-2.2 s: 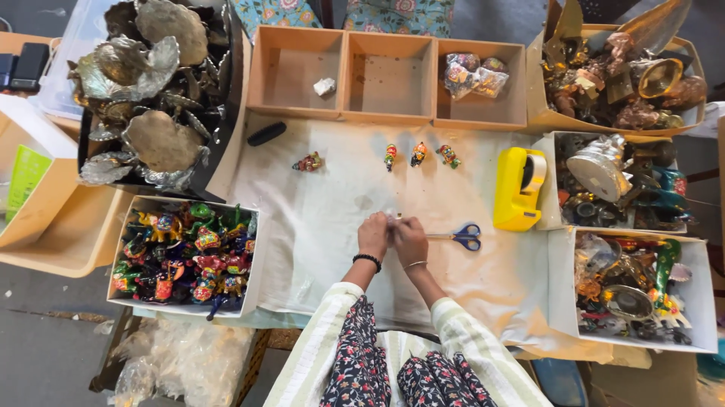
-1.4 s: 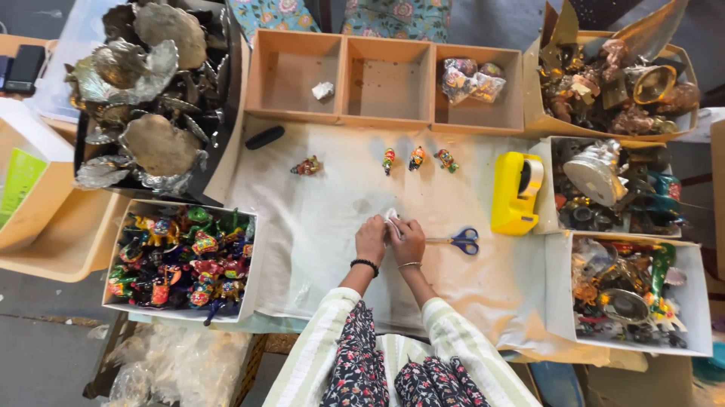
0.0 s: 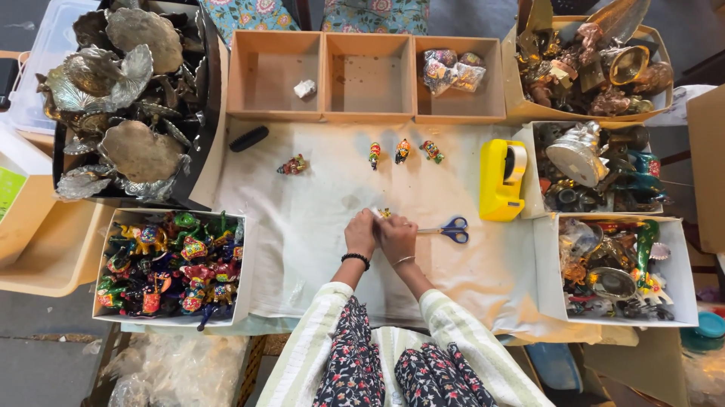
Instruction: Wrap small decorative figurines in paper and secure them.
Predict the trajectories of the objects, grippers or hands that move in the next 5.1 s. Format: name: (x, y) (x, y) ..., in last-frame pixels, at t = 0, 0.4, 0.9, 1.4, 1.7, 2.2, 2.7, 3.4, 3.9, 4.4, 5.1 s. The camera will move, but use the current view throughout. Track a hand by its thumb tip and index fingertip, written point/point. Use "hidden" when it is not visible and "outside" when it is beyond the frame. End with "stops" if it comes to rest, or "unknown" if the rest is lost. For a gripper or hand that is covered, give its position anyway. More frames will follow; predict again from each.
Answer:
small yellow-green painted figurine: (384, 213) (385, 214) (386, 215) (387, 217) (378, 220) (379, 219) (384, 224) (388, 232) (386, 230) (384, 235) (385, 238)
small white cloth: (377, 215) (380, 217) (382, 220) (379, 218) (386, 224) (382, 223) (392, 236) (408, 255) (391, 225) (386, 229) (393, 240)
left hand: (368, 222)/(368, 218) (368, 222)/(367, 218) (373, 221)/(369, 219) (371, 224)/(369, 219) (372, 225)/(370, 219) (372, 228)/(371, 218) (371, 221)/(373, 215) (374, 230)/(376, 224) (381, 240)/(382, 225) (382, 240)/(377, 241) (380, 241)/(379, 240)
right hand: (379, 224)/(377, 220) (382, 219)/(379, 211) (386, 219)/(385, 213) (383, 226)/(381, 219) (386, 225)/(387, 215) (381, 232)/(383, 213) (396, 246)/(395, 218) (407, 256)/(404, 247) (393, 233)/(397, 220) (389, 239)/(386, 230) (384, 244)/(378, 233)

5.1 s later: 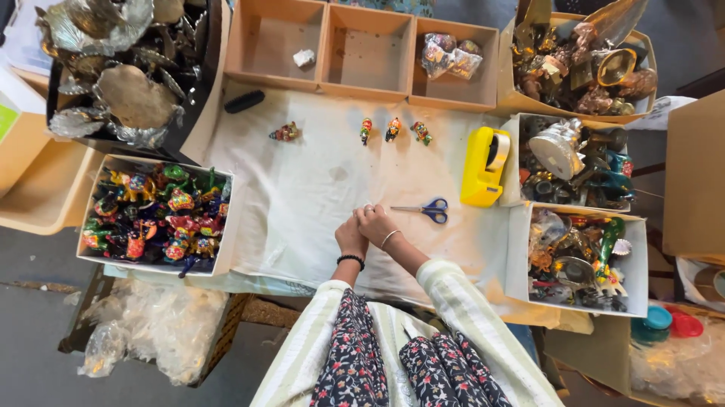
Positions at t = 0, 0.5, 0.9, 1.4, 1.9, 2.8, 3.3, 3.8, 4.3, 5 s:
small white cloth: (374, 218) (377, 226) (377, 222) (375, 225) (386, 246) (401, 205) (404, 193) (399, 187) (381, 179) (375, 188)
right hand: (365, 222)/(359, 211) (371, 224)/(373, 218) (372, 224)/(374, 215) (375, 231)/(372, 224) (386, 258)/(382, 240) (427, 201)/(410, 197) (404, 209)/(402, 206) (395, 197)/(385, 185) (392, 188)/(391, 186) (379, 210)/(380, 208)

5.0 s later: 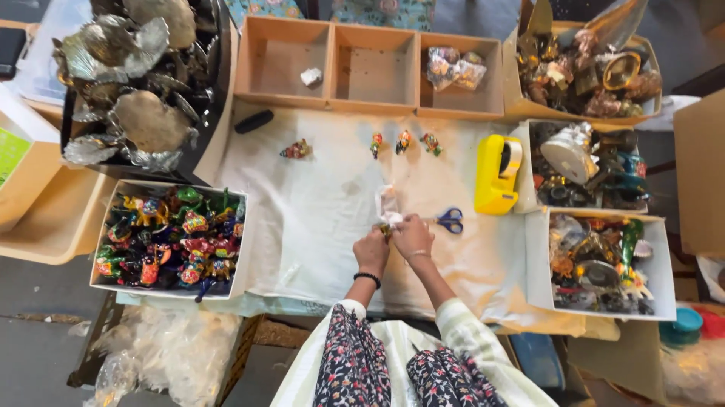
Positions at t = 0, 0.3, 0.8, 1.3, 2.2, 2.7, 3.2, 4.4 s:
small yellow-green painted figurine: (384, 230) (386, 231) (385, 233) (394, 204) (388, 181) hidden hidden (397, 202)
small white cloth: (389, 208) (389, 210) (388, 214) (391, 194) (403, 182) (386, 163) hidden (391, 174)
left hand: (389, 235)/(379, 235) (390, 235)/(379, 236) (387, 238)/(380, 239) (403, 210)/(391, 219) (392, 188)/(392, 170) (370, 185)/(393, 175) (382, 186)/(401, 177) (389, 186)/(406, 176)
right hand: (394, 230)/(395, 228) (396, 232)/(395, 229) (394, 235)/(395, 230) (416, 194)/(412, 196) (409, 185)/(407, 192) (373, 185)/(371, 169) (373, 179)/(369, 162) (402, 159)/(386, 153)

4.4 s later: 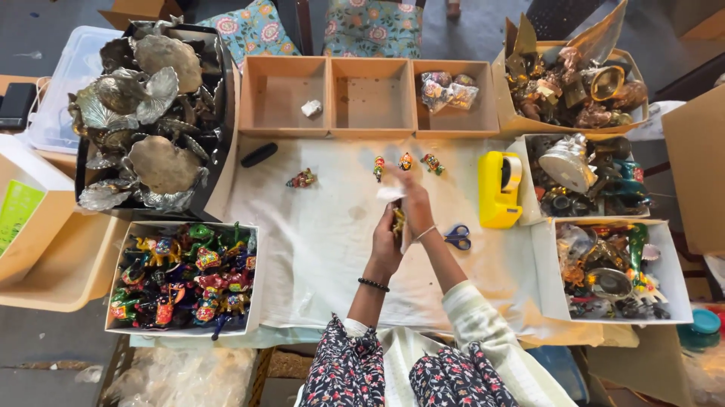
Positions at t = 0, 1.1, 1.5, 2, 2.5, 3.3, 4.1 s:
small yellow-green painted figurine: (398, 220) (418, 216) (430, 217) (434, 218) (425, 215) (424, 210) (418, 215)
small white cloth: (390, 193) (426, 227) (436, 220) (439, 233) (429, 245) (423, 237) (418, 245)
left hand: (389, 205)/(405, 195) (406, 208)/(419, 199) (422, 213)/(430, 204) (428, 217)/(434, 206) (424, 219)/(426, 206) (421, 208)/(427, 199) (411, 209)/(399, 202)
right hand: (400, 179)/(384, 173) (440, 202)/(430, 182) (465, 192)/(459, 170) (459, 201)/(446, 182) (449, 204)/(416, 203) (449, 191)/(416, 180) (437, 200)/(412, 183)

